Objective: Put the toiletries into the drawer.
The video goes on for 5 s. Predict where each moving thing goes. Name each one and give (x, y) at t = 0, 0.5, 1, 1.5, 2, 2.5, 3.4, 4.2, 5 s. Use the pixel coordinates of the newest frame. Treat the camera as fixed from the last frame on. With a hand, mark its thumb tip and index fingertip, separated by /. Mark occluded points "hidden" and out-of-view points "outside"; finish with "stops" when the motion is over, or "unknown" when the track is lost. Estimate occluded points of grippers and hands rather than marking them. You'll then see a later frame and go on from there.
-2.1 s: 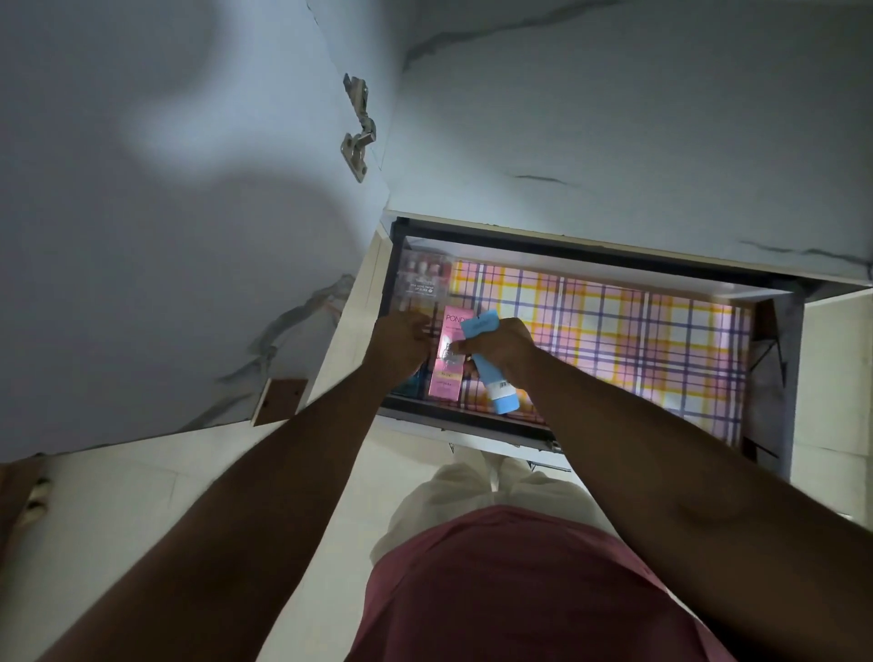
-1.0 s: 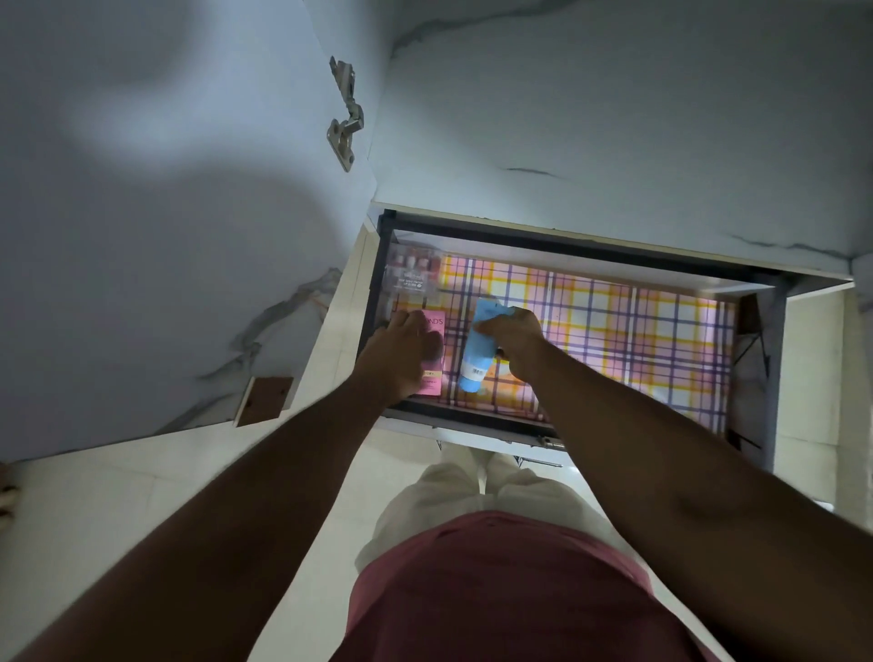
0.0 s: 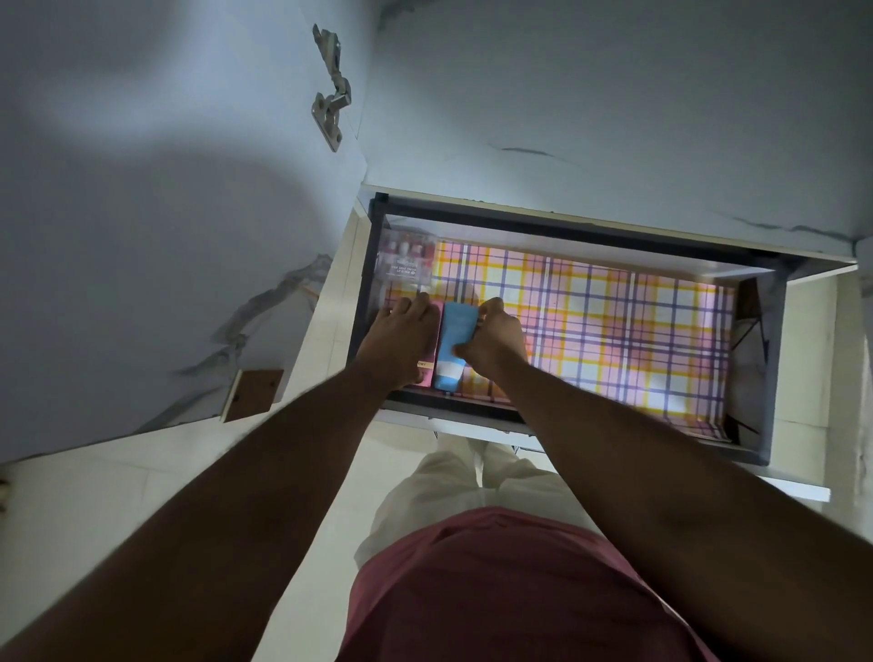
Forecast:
left hand: (419, 378)/(435, 312) (419, 377)/(432, 313) (428, 389)/(420, 361) (196, 632)/(206, 601) outside outside outside outside outside
right hand: (451, 350)/(480, 314) (444, 361)/(475, 317) (454, 362)/(489, 316) (224, 598)/(238, 559) outside outside outside outside outside

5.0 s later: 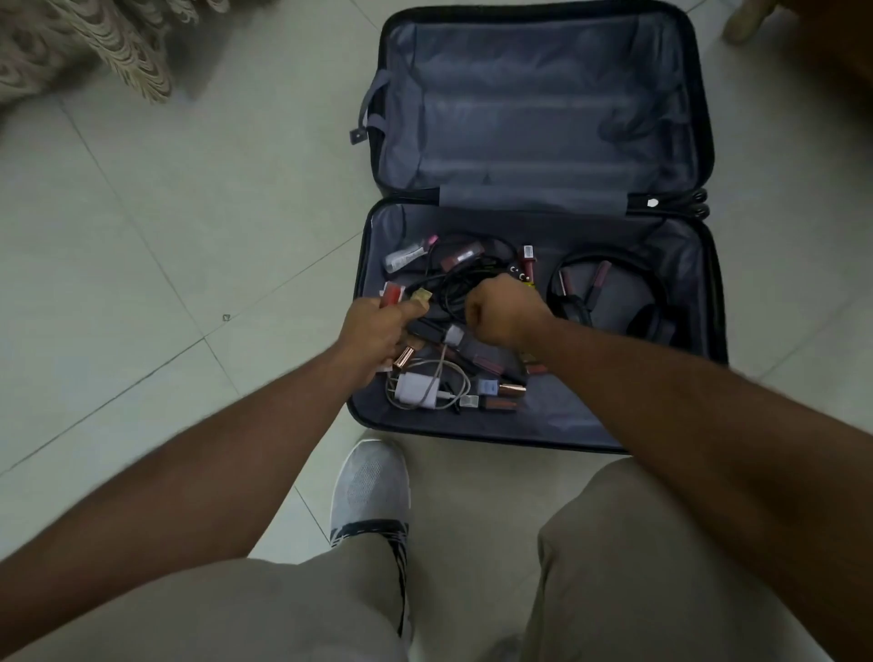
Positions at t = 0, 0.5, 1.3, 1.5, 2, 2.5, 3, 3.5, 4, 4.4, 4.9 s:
yellow-capped oil bottle: (531, 321) (532, 333) (446, 289) (443, 290) (464, 296) (455, 303) (486, 298) (493, 315) (548, 321) (567, 330) (613, 310)
bunch of red and nude lip glosses: (390, 306) (443, 307) (371, 310) (374, 309) (394, 306) (394, 311) (403, 311) (441, 322) (492, 340) (504, 388) (477, 315)
left hand: (426, 309)/(411, 319) (456, 327)/(463, 315) (376, 323)/(384, 313) (382, 321)/(383, 319) (397, 329)/(395, 322) (396, 328)/(385, 323) (421, 324)/(406, 326) (472, 353)/(454, 338) (496, 377)/(491, 358) (484, 392)/(490, 376) (517, 361)/(496, 338)
right hand: (485, 328)/(477, 334) (525, 313)/(535, 300) (427, 308)/(444, 304) (439, 304)/(448, 304) (465, 321)/(470, 313) (459, 325)/(463, 320) (486, 313)/(492, 314) (499, 343)/(499, 337) (541, 335)/(539, 339) (550, 341)/(551, 336) (568, 315)/(571, 321)

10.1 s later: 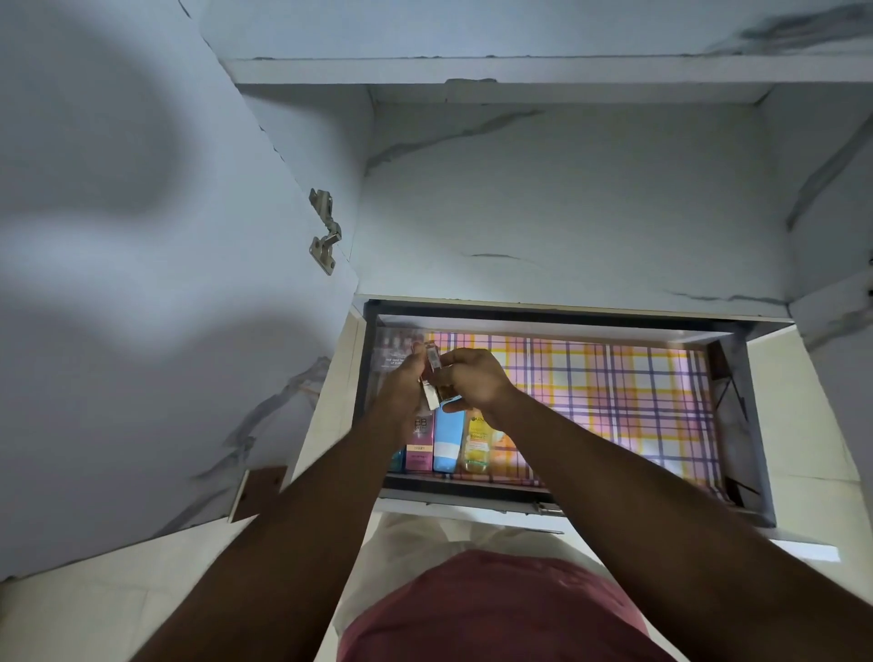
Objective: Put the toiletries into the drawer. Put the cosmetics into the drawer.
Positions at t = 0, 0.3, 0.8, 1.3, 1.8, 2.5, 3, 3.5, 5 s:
bunch of red and nude lip glosses: (432, 377) (445, 366) (438, 351) (434, 352) (433, 353) (434, 354) (458, 355) (456, 359) (432, 354)
left hand: (420, 347)/(442, 362) (430, 351)/(438, 367) (414, 371)/(413, 348) (414, 369)/(411, 347) (415, 371)/(412, 345) (436, 346)/(434, 327) (458, 349)/(460, 336) (462, 366)/(457, 360) (390, 436)/(398, 424)
right hand: (432, 380)/(433, 374) (443, 379)/(448, 371) (439, 353)/(450, 355) (445, 351)/(451, 346) (442, 360)/(442, 354) (456, 356)/(449, 354) (465, 369)/(458, 352) (459, 353)/(465, 357) (438, 403)/(424, 394)

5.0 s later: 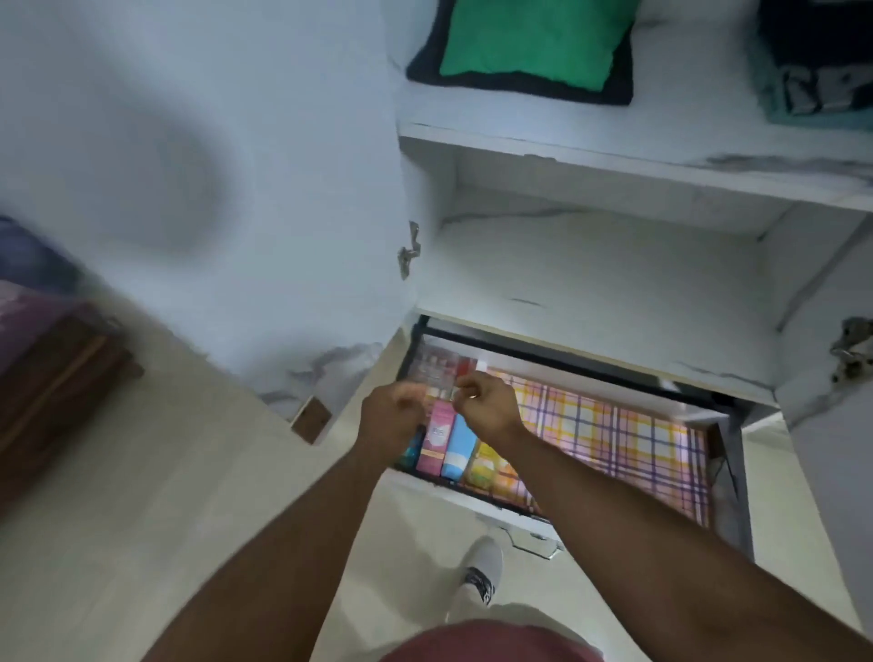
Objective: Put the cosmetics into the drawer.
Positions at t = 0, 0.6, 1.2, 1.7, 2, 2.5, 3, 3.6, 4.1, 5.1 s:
left hand: (423, 406)/(431, 400) outside outside outside outside outside outside outside outside outside
right hand: (465, 399)/(454, 391) outside outside outside outside outside outside outside outside outside

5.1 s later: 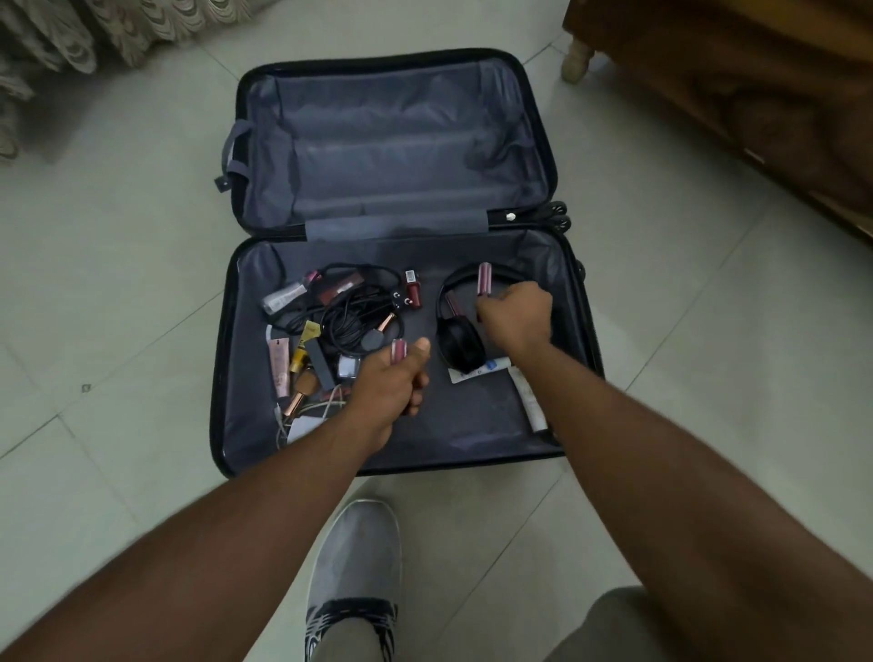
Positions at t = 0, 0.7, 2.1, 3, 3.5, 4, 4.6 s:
bunch of mauve lipsticks with black caps: (401, 362) (426, 392) (236, 380) (203, 425) hidden hidden hidden
white cream tube: (529, 400) hidden hidden (474, 404) hidden hidden hidden
clear tube with pink cap: (288, 293) (288, 293) (270, 302) (359, 415) hidden hidden hidden
left hand: (426, 340)/(425, 359) (449, 376)/(443, 386) (268, 360)/(262, 375) (314, 437)/(282, 421) unknown
right hand: (483, 306)/(496, 319) (525, 402)/(524, 380) (283, 305)/(276, 294) (330, 361)/(378, 391) unknown

